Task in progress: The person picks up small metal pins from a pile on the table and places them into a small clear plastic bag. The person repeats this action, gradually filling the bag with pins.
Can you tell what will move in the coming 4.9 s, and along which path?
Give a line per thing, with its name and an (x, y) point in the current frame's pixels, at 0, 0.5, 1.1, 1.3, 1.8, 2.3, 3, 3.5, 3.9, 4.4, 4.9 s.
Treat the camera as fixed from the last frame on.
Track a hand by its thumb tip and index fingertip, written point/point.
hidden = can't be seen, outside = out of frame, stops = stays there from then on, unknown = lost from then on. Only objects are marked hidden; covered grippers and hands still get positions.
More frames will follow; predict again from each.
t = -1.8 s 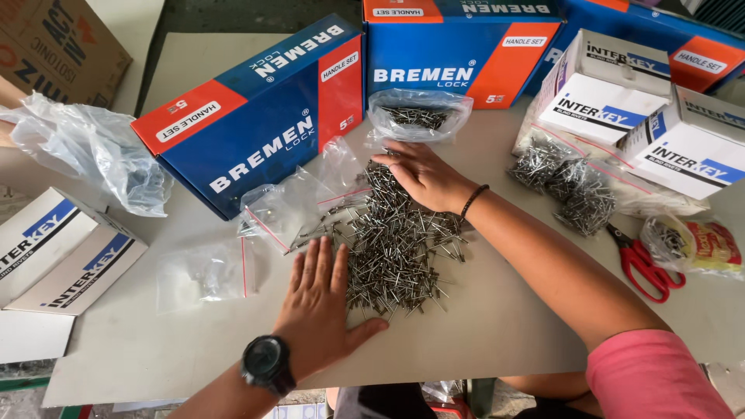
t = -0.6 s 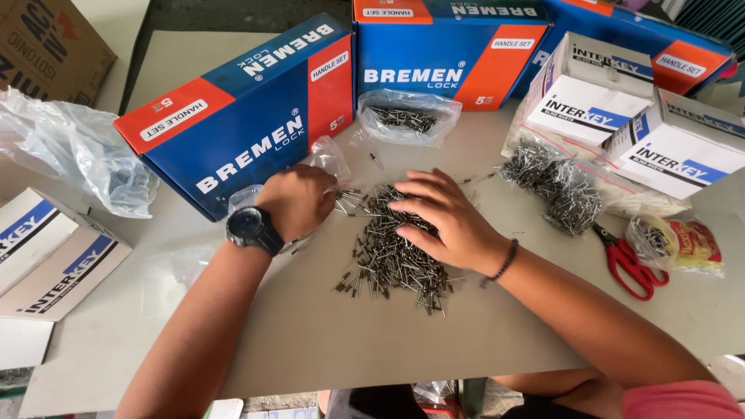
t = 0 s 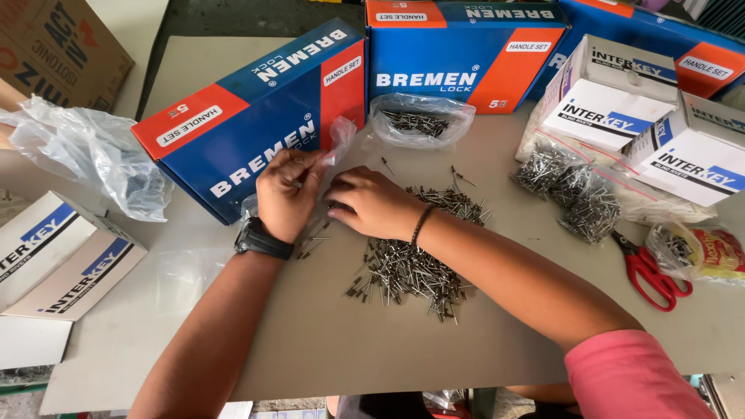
small clear zip bag: (338, 140) (331, 160) (340, 161) (342, 153) (338, 162) (353, 182) (351, 179) (375, 202) (376, 220) (369, 211) (372, 211)
left hand: (323, 160)/(323, 153) (319, 164)/(326, 161) (320, 168)/(332, 158) (318, 167)/(329, 155) (329, 177)/(334, 169) (338, 185)/(349, 173) (349, 202)/(343, 174) (366, 210)/(376, 165) (387, 214)/(382, 185) (376, 231)/(365, 190) (390, 237)/(367, 189)
right hand: (328, 211)/(327, 199) (316, 235)/(309, 230) (371, 250)/(372, 245) (395, 223)/(392, 217) (326, 235)/(328, 231) (367, 192)/(352, 171) (368, 216)/(361, 202) (391, 196)/(393, 186) (382, 205)/(388, 199) (436, 229)/(425, 196) (446, 194)/(438, 192)

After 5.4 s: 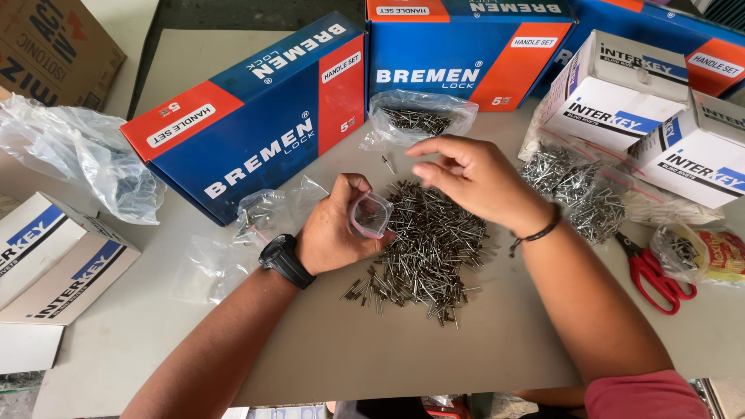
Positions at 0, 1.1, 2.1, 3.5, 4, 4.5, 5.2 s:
pinch of metal pins: hidden hidden hidden hidden (435, 207) (406, 195) hidden
left hand: (391, 241)/(367, 195) (390, 240)/(374, 198) (394, 249)/(378, 204) stops
right hand: (422, 173)/(409, 155) (386, 202)/(377, 194) (435, 207)/(427, 197) (465, 175)/(459, 164) (431, 218)/(427, 211) (410, 198)/(402, 193) (400, 229)/(403, 191)

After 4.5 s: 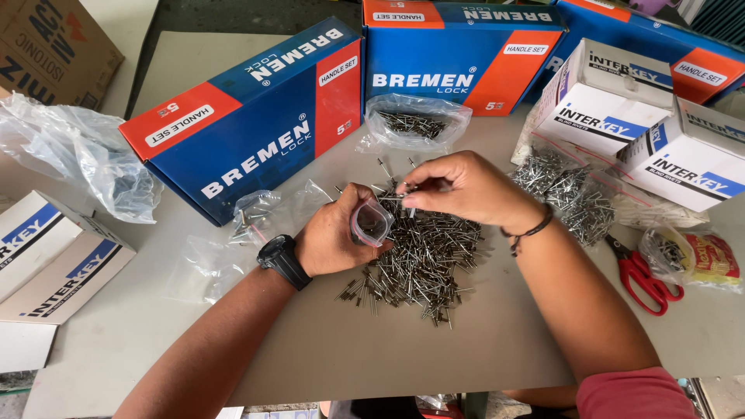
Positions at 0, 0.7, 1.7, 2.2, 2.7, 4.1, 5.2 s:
right hand: (405, 199)/(398, 194) (396, 230)/(399, 193) (394, 200)/(383, 186) (413, 224)/(408, 220) (426, 201)/(416, 194) (439, 195)/(428, 190) (403, 232)/(398, 205)

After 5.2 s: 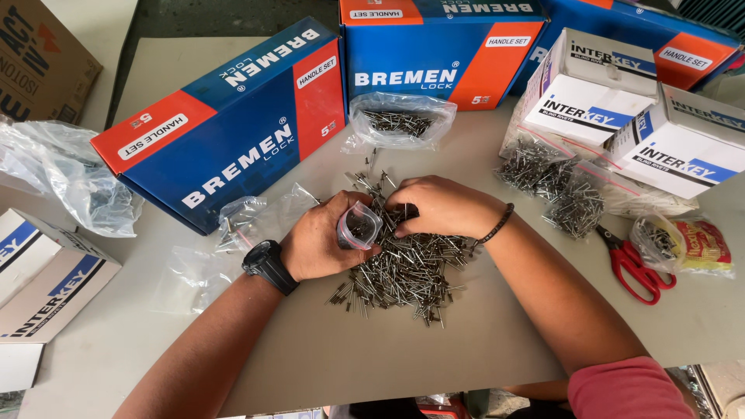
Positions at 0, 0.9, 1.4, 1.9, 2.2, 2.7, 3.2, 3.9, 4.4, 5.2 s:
small clear zip bag: (359, 227) (357, 228) (357, 226) (391, 238) (386, 235) (378, 216) (379, 219) (385, 227) stops
pinch of metal pins: hidden hidden hidden hidden (465, 221) (421, 202) hidden hidden hidden hidden
pinch of metal pins: hidden hidden hidden hidden hidden hidden hidden (444, 199) (390, 218) hidden
left hand: (381, 253)/(366, 209) (378, 252)/(362, 210) (379, 252)/(364, 208) (385, 234)/(391, 218) (383, 232)/(389, 212) (382, 235)/(369, 196) (386, 239)/(373, 196) (395, 251)/(386, 207) stops
right hand: (391, 232)/(386, 205) (369, 218)/(356, 206) (390, 172)/(371, 158) (453, 251)/(450, 229) (471, 221)/(460, 216) (429, 206)/(421, 196) (431, 256)/(437, 210) (446, 205)/(442, 191) (406, 228)/(392, 212) (438, 226)/(431, 219)

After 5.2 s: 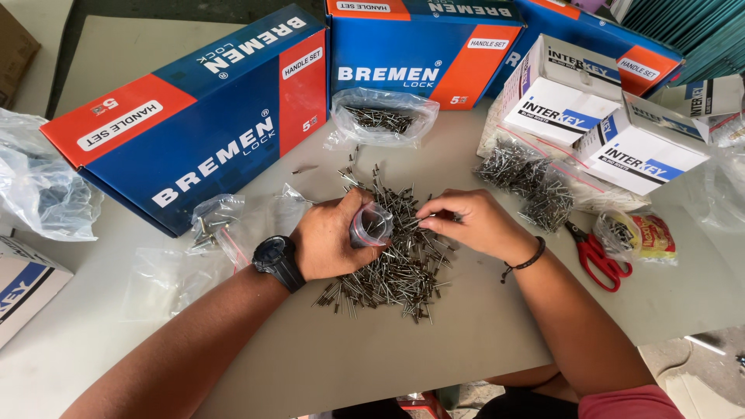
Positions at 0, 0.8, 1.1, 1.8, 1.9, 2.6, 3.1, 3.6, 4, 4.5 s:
pinch of metal pins: hidden hidden (400, 236) (377, 229) hidden hidden hidden hidden hidden hidden
pinch of metal pins: hidden hidden hidden hidden hidden (411, 229) (429, 201) (382, 224) hidden hidden
right hand: (427, 224)/(419, 217) (406, 260)/(404, 204) (406, 242)/(397, 232) (391, 235)/(382, 223) (401, 227)/(392, 210) (414, 234)/(407, 225) (429, 206)/(426, 196) (387, 232)/(382, 207) (410, 220)/(407, 187) (416, 229)/(407, 222)

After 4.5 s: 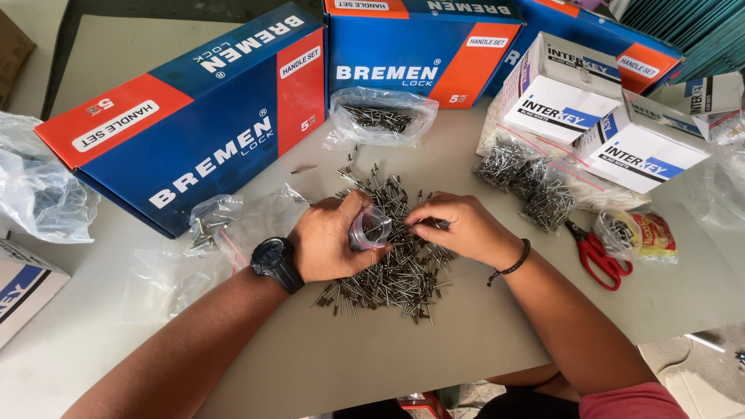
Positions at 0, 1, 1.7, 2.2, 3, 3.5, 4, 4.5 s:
small clear zip bag: (370, 228) (371, 227) (336, 196) (374, 224) (369, 219) (375, 225) (364, 212) (367, 215)
pinch of metal pins: hidden hidden hidden hidden hidden hidden (401, 228) (392, 202)
left hand: (386, 249)/(369, 208) (385, 250)/(370, 206) (369, 209)/(334, 178) (389, 252)/(371, 207) (385, 244)/(369, 203) (387, 250)/(372, 207) (384, 237)/(362, 198) (383, 241)/(365, 199)
right hand: (415, 228)/(407, 221) (399, 261)/(400, 209) (420, 218)/(417, 212) (402, 228)/(397, 199) (418, 222)/(410, 211) (394, 228)/(390, 195) (404, 231)/(399, 226) (406, 207)/(397, 194)

